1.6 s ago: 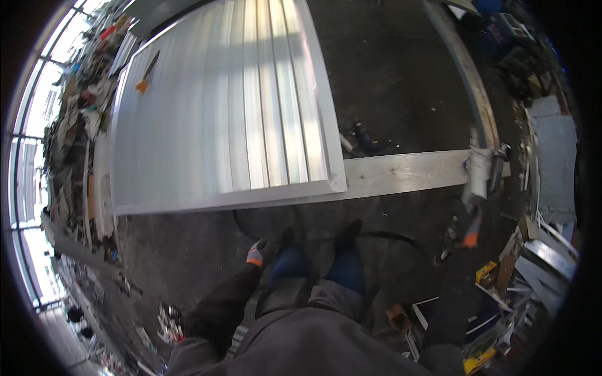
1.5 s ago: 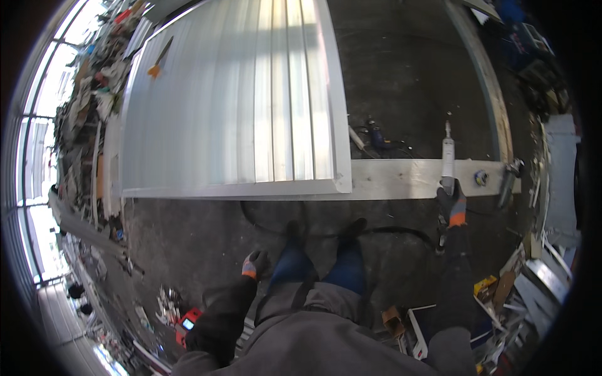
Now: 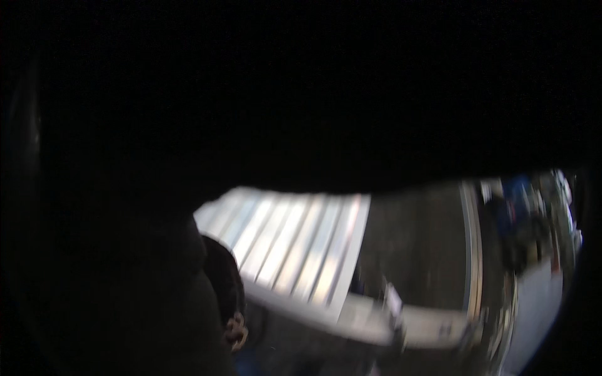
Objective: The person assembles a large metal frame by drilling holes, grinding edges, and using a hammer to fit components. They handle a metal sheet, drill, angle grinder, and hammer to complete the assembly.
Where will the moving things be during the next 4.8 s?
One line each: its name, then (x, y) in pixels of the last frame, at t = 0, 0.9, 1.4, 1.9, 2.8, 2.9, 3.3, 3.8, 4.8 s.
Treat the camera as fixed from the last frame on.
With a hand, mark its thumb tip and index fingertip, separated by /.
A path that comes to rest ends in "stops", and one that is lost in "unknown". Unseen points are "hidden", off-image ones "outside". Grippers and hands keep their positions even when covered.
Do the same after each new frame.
silver laser welding gun: (395, 306) (405, 300) stops
blue electric drill: hidden hidden (363, 278) (356, 287) (329, 365) (331, 363) (337, 355) (305, 365) (262, 327)
left hand: (287, 293)/(292, 259) (269, 275)/(268, 264) unknown
right hand: (360, 364)/(363, 363) (355, 363)/(356, 359) (365, 285)/(368, 278) (357, 289)/(362, 286) (337, 358)/(330, 355) (343, 351)/(345, 351) outside/(321, 371) outside/(288, 372) (265, 346)/(262, 340)

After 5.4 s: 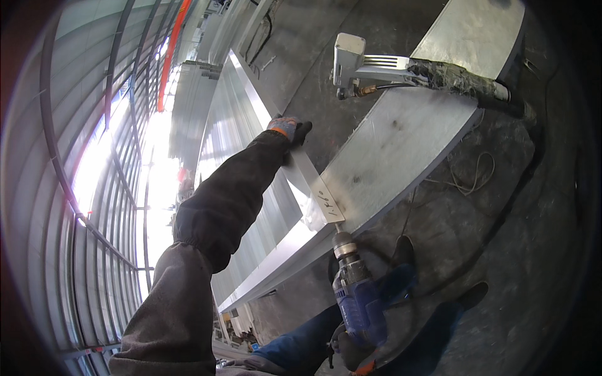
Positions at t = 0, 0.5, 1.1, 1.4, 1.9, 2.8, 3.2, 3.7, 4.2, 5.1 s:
blue electric drill: (357, 296) (354, 300) (363, 296) (361, 294) (362, 291) (430, 265) (456, 239) (445, 222) (444, 204) (449, 205)
left hand: (311, 125)/(300, 139) (311, 125)/(299, 137) (310, 124)/(299, 137) (311, 126)/(300, 137) (310, 131)/(305, 133) (335, 139)/(332, 146) (331, 150)/(316, 161) (328, 149)/(317, 157) (328, 144)/(317, 156) (329, 148)/(320, 157)
right hand: (338, 333)/(340, 331) (335, 341)/(338, 342) (342, 337)/(339, 335) (346, 335)/(341, 340) (348, 329)/(345, 330) (439, 280)/(435, 272) (483, 285)/(471, 281) (474, 246)/(455, 242) (480, 215)/(469, 220) (487, 209)/(481, 211)

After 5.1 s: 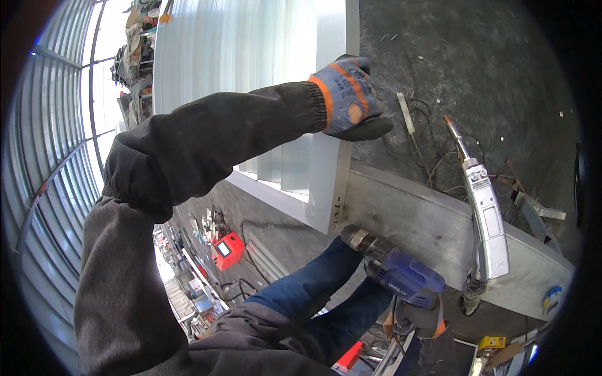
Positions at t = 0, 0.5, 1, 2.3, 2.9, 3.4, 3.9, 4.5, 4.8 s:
blue electric drill: (400, 272) (400, 274) (396, 273) (204, 232) (175, 194) (172, 165) (162, 155) (171, 158) (175, 154)
long aluminium bar: hidden hidden hidden (151, 80) (151, 80) (151, 80) (162, 75) (144, 100) (144, 100)
left hand: (376, 123)/(357, 113) (370, 125)/(361, 118) (382, 125)/(358, 118) (274, 266)/(279, 266) (188, 193)/(191, 192) (173, 110)/(170, 104) (180, 79)/(183, 77) (172, 77)/(174, 75) (170, 77)/(171, 74)
right hand: (402, 310)/(401, 305) (402, 311)/(405, 302) (397, 313)/(399, 303) (205, 239)/(207, 226) (175, 201)/(176, 188) (170, 164)/(174, 162) (161, 162)/(163, 159) (166, 165)/(167, 162) (169, 161)/(169, 159)

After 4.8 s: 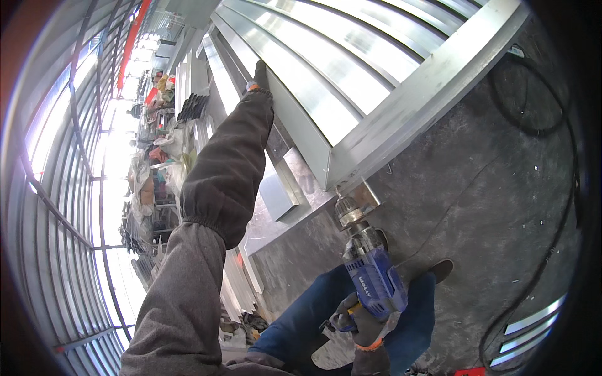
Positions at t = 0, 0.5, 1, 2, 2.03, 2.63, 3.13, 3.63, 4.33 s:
blue electric drill: (373, 273) (363, 266) (363, 262) (335, 319) (331, 319) (261, 265) (267, 249) (270, 227) (273, 201)
long aluminium bar: (226, 89) (226, 89) (226, 89) (193, 106) (191, 101) (206, 168) stops
left hand: (280, 66)/(272, 77) (280, 68)/(272, 79) (282, 69)/(274, 81) (283, 180)/(281, 164) (282, 180)/(280, 163) (399, 135)/(421, 121) (388, 164)/(404, 171) (423, 113)/(440, 104) (461, 47)/(458, 7)
right hand: (354, 309)/(350, 302) (354, 295)/(359, 284) (357, 282)/(370, 258) (297, 338)/(315, 325) (292, 337)/(309, 324) (243, 280)/(236, 269) (239, 253)/(233, 247) (241, 228)/(233, 223) (240, 204)/(235, 195)

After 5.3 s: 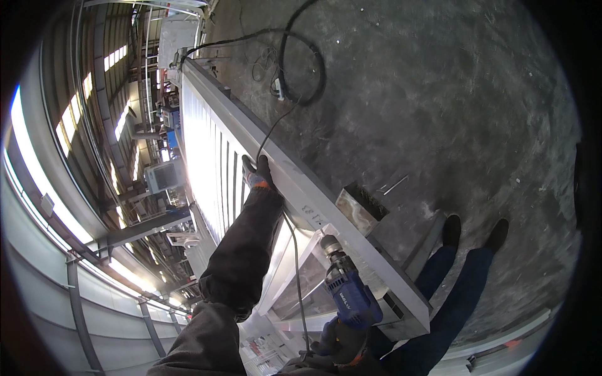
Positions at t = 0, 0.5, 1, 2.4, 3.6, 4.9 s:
blue electric drill: (350, 292) (372, 278) (472, 255) outside (170, 23) (198, 92)
right hand: (327, 334)/(331, 339) (368, 283)/(371, 286) (405, 314)/(408, 311) outside outside (187, 37)/(193, 38)

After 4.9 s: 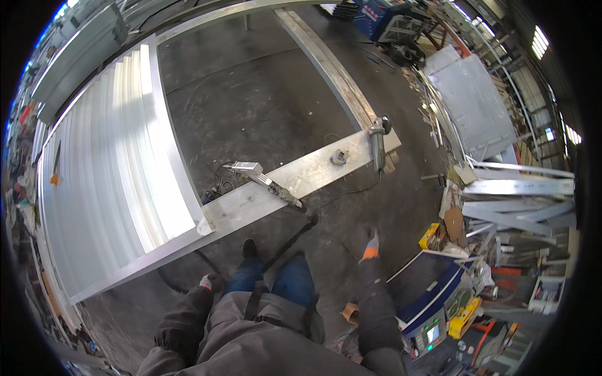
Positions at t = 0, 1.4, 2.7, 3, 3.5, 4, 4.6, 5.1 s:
angle grinder: (378, 143) hidden (158, 353) (116, 327) (82, 301) (81, 290) (93, 286) (94, 284)
left hand: (223, 278)/(224, 282) (293, 227)/(284, 223) (207, 361)/(192, 356) (153, 349)/(146, 340) (107, 331)/(105, 323) (79, 309)/(84, 305) (80, 301)/(83, 298) (79, 302)/(80, 299)
right hand: (373, 227)/(363, 225) (311, 211)/(306, 213) (180, 367)/(175, 362) (133, 338)/(135, 337) (90, 319)/(90, 316) (87, 302)/(86, 295) (90, 301)/(91, 295) (88, 303)/(90, 298)

